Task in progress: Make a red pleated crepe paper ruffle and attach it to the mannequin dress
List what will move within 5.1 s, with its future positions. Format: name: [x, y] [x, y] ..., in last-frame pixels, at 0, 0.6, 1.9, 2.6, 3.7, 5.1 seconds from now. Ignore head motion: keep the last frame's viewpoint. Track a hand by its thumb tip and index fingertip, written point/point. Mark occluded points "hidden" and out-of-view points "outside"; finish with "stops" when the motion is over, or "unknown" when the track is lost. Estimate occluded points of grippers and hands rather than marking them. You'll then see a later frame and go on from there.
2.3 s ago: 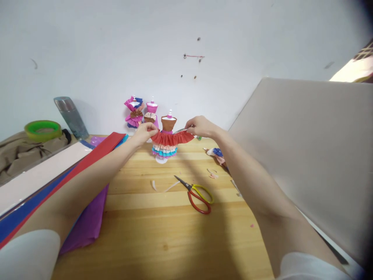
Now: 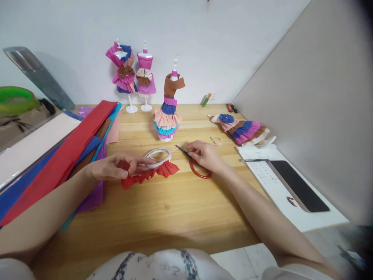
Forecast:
red pleated crepe paper ruffle: [150, 173] [153, 176] [148, 169] [135, 182] [135, 176] [149, 126]
white double-sided tape roll: [157, 158] [159, 164] [165, 174] [156, 177] [163, 175] [184, 125]
mini mannequin with brown bodice and tiered skirt: [170, 104] [170, 104] [170, 104] [162, 108] [152, 109] [152, 109]
left hand: [130, 176]/[126, 179] [129, 169]/[126, 170] [147, 160]/[145, 163] [148, 179]/[144, 180] [145, 167]/[140, 169] [139, 114]/[133, 121]
right hand: [188, 153]/[184, 150] [177, 158]/[164, 160] unknown

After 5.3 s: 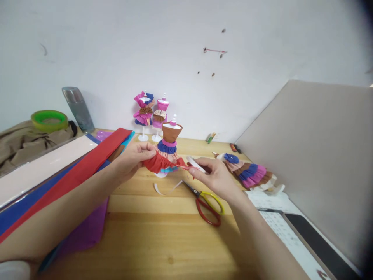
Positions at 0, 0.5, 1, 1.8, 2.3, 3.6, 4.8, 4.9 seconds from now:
red pleated crepe paper ruffle: [164, 163] [170, 168] [169, 158] [168, 154] stops
white double-sided tape roll: [197, 166] [200, 165] [203, 165] [199, 158] [199, 157] [190, 152] hidden hidden
left hand: [162, 152]/[154, 154] [159, 151]/[151, 153] [157, 148]/[150, 148] [155, 143]/[152, 142] [155, 140]/[151, 140] [160, 140]/[157, 139] [161, 141]/[160, 140] [161, 141]/[161, 140]
right hand: [187, 168]/[191, 175] [192, 167]/[192, 163] [189, 156]/[191, 161] [189, 153]/[190, 156] [191, 151]/[190, 156] [182, 146]/[190, 149] [181, 144]/[184, 147] [181, 144]/[184, 147]

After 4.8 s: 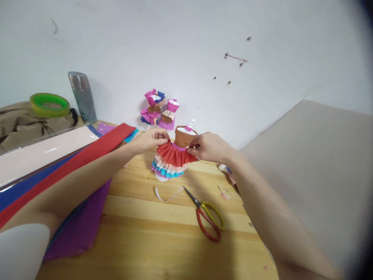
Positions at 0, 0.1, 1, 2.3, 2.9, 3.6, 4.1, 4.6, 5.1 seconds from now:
left hand: [169, 143]/[167, 141] [169, 143]/[168, 142] [170, 142]/[168, 139] [174, 145]/[175, 138] unknown

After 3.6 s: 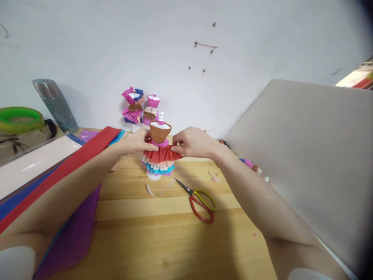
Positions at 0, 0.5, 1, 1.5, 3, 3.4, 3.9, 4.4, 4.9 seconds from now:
white double-sided tape roll: hidden hidden hidden hidden [180, 161] [187, 161] [190, 143] [198, 151] [191, 142]
left hand: [159, 150]/[163, 142] [157, 149]/[163, 142] [158, 150]/[164, 142] [157, 150]/[165, 140] [160, 150]/[159, 136] [160, 151]/[161, 137] [159, 152]/[164, 139] [158, 154]/[166, 142] [158, 158]/[168, 146]
right hand: [172, 147]/[175, 149] [173, 146]/[175, 146] [175, 144]/[175, 146] [169, 142]/[170, 140] [169, 150]/[165, 142] [179, 151]/[169, 143] [183, 145]/[181, 141] [182, 146]/[184, 143] [180, 140]/[180, 139]

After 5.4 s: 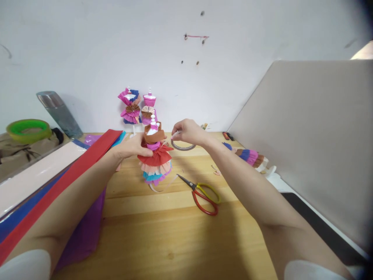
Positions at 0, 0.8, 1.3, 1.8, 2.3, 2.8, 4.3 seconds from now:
red pleated crepe paper ruffle: [156, 157] [159, 157] [157, 154] [151, 156] [152, 156] [152, 155] [148, 166]
white double-sided tape roll: [183, 141] [181, 138] [187, 142] [184, 163] [180, 167] [183, 167] [156, 170]
left hand: [155, 156]/[165, 142] [162, 154]/[166, 143] [159, 150]/[165, 134] [152, 153]/[168, 136] [155, 151]/[163, 139] [152, 146]/[158, 134] [148, 178]/[147, 193]
right hand: [173, 138]/[173, 138] [171, 136]/[171, 135] [176, 141]/[176, 140] [180, 170]/[171, 161] [166, 159]/[163, 158] [167, 157]/[174, 162] [167, 130]/[177, 160]

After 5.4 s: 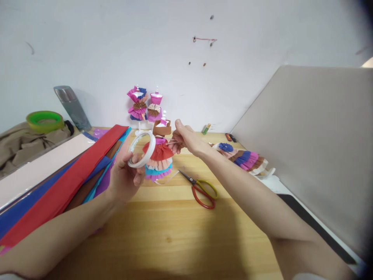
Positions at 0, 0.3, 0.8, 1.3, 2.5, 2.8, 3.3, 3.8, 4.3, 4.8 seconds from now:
white double-sided tape roll: [142, 149] [142, 152] [135, 152] [132, 155] [130, 157] [131, 159] [134, 163] [134, 164] [127, 160] [112, 139]
scissors with red and yellow handles: [198, 188] [198, 188] [198, 188] [198, 188] [204, 182] [198, 173] [184, 151] [180, 147] stops
left hand: [136, 152]/[132, 165] [137, 154]/[132, 167] [137, 155]/[131, 167] [136, 152]/[132, 165] [134, 155]/[131, 166] [135, 156]/[132, 166] [137, 156]/[131, 170] [137, 159]/[131, 172] [133, 155]/[127, 168] [117, 135]/[114, 147]
right hand: [173, 114]/[183, 140] [173, 114]/[179, 141] [175, 116]/[182, 140] [182, 162]/[185, 162] [203, 187]/[201, 176] unknown

